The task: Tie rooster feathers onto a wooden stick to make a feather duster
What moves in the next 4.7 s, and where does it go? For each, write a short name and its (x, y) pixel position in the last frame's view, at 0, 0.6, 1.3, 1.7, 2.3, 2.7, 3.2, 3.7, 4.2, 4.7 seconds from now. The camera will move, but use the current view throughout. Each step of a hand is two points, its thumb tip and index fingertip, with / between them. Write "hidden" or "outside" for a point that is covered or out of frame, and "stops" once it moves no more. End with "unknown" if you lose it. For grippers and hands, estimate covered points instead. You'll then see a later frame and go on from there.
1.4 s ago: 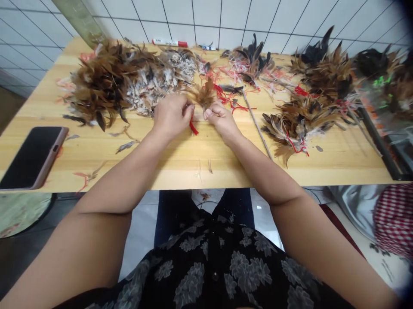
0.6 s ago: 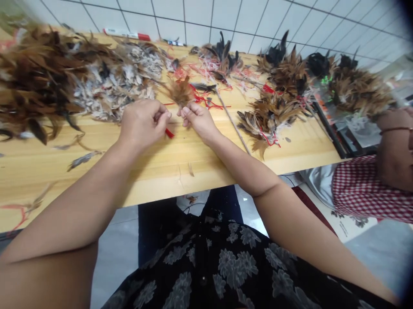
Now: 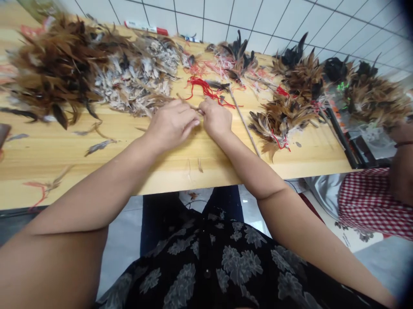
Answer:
small bunch of brown rooster feathers: (197, 111) (183, 110) (184, 129) (190, 95) (192, 89) (193, 89) (193, 92) (190, 89) stops
left hand: (197, 118)/(194, 125) (183, 108)/(179, 111) (188, 112)/(183, 118) (186, 108)/(178, 115) (194, 100)/(190, 111) (192, 107)/(192, 105) (191, 108)/(189, 107) (189, 115)/(194, 105) (191, 105)/(188, 105) (189, 107)/(188, 97)
right hand: (203, 110)/(198, 113) (183, 114)/(190, 123) (192, 125)/(194, 130) (184, 103)/(195, 115) (187, 114)/(192, 114) (185, 111)/(193, 114) (186, 113)/(194, 116) (188, 110)/(193, 114) stops

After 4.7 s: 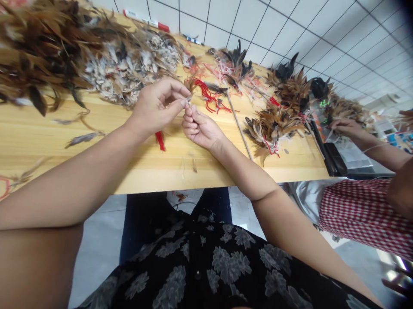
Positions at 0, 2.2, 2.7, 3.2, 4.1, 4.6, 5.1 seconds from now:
small bunch of brown rooster feathers: (190, 89) (191, 85) (191, 84) (192, 91) (192, 95) (190, 102) (185, 97)
left hand: (188, 106)/(188, 96) (191, 107)/(183, 104) (187, 105)/(183, 95) (184, 109)/(191, 104) (184, 107)/(188, 110) (183, 110)/(187, 106) (182, 98)/(179, 95)

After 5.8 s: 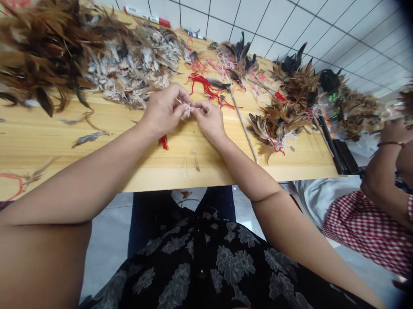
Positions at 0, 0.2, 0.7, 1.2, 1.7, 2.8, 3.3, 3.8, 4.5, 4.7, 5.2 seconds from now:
small bunch of brown rooster feathers: (187, 110) (185, 110) (186, 114) (190, 113) (195, 109) (186, 115) (184, 114) (186, 110) (185, 113) (184, 111) (187, 109)
left hand: (193, 106)/(186, 102) (191, 105)/(185, 101) (188, 108)/(185, 105) (193, 105)/(183, 106) (194, 104)/(182, 104) (184, 113)/(189, 105) (181, 109)/(184, 106) (193, 105)/(184, 99) (187, 105)/(182, 102) (183, 107)/(173, 106) (182, 121)/(176, 120)
right hand: (186, 107)/(187, 108) (180, 103)/(186, 109) (177, 105)/(186, 111) (179, 103)/(193, 110) (185, 97)/(197, 107) (173, 109)/(189, 114) (171, 110)/(188, 115) (167, 113)/(183, 113) (182, 112)/(186, 117) (188, 113)/(188, 116) (188, 112)/(189, 116)

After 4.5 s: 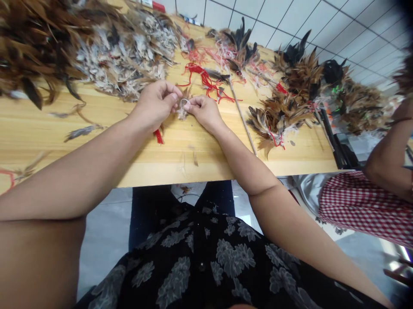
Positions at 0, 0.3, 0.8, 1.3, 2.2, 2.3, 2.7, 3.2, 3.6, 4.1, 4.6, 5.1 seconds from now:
small bunch of brown rooster feathers: (183, 106) (182, 104) (184, 102) (188, 87) (183, 83) (183, 82) (163, 60) (194, 84) (202, 82) (198, 78) (200, 77) (203, 76)
left hand: (184, 97)/(179, 94) (180, 99)/(169, 98) (180, 115)/(173, 113) (187, 103)/(182, 104) (181, 96)/(180, 105) (183, 96)/(179, 104) (169, 77)/(167, 90) (203, 99)/(183, 114) (203, 97)/(196, 111) (200, 94)/(185, 110) (205, 108)/(193, 113) (204, 106)/(192, 112)
right hand: (179, 105)/(184, 110) (186, 107)/(186, 109) (186, 105)/(187, 109) (172, 93)/(182, 101) (178, 101)/(184, 106) (181, 103)/(185, 109) (191, 107)/(194, 109) unknown

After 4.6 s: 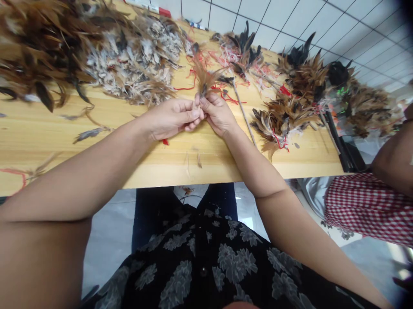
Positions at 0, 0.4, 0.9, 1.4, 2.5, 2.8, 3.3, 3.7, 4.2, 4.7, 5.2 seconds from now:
small bunch of brown rooster feathers: (205, 81) (207, 80) (210, 81) (207, 83) (188, 89) (181, 84) (199, 76) (211, 74) (226, 69) (210, 71) (206, 74)
left hand: (210, 111)/(198, 115) (209, 109)/(197, 115) (198, 105)/(190, 107) (195, 104)/(189, 106) unknown
right hand: (187, 89)/(192, 104) (192, 84)/(194, 99) (194, 79)/(200, 99) (188, 83)/(197, 100) (180, 107)/(191, 112) (176, 108)/(187, 112) (188, 97)/(195, 107) (199, 88)/(202, 102) (212, 80)/(211, 94) (201, 91)/(202, 97) (205, 95)/(202, 99)

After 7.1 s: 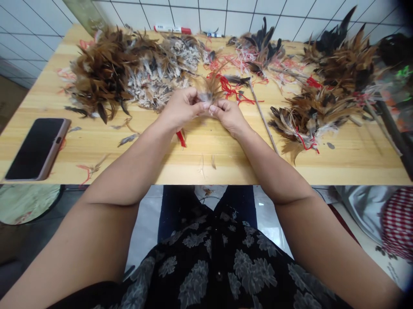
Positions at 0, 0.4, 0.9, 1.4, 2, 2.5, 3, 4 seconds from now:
small bunch of brown rooster feathers: (211, 89) (218, 85) (223, 84) (222, 84) (213, 87) (211, 90) (196, 83) (194, 80)
right hand: (195, 102)/(210, 113) (203, 94)/(215, 108) (209, 93)/(214, 105) (210, 94)/(214, 106) (204, 101)/(215, 110) (193, 105)/(207, 113) (192, 108)/(202, 112) (198, 100)/(206, 106)

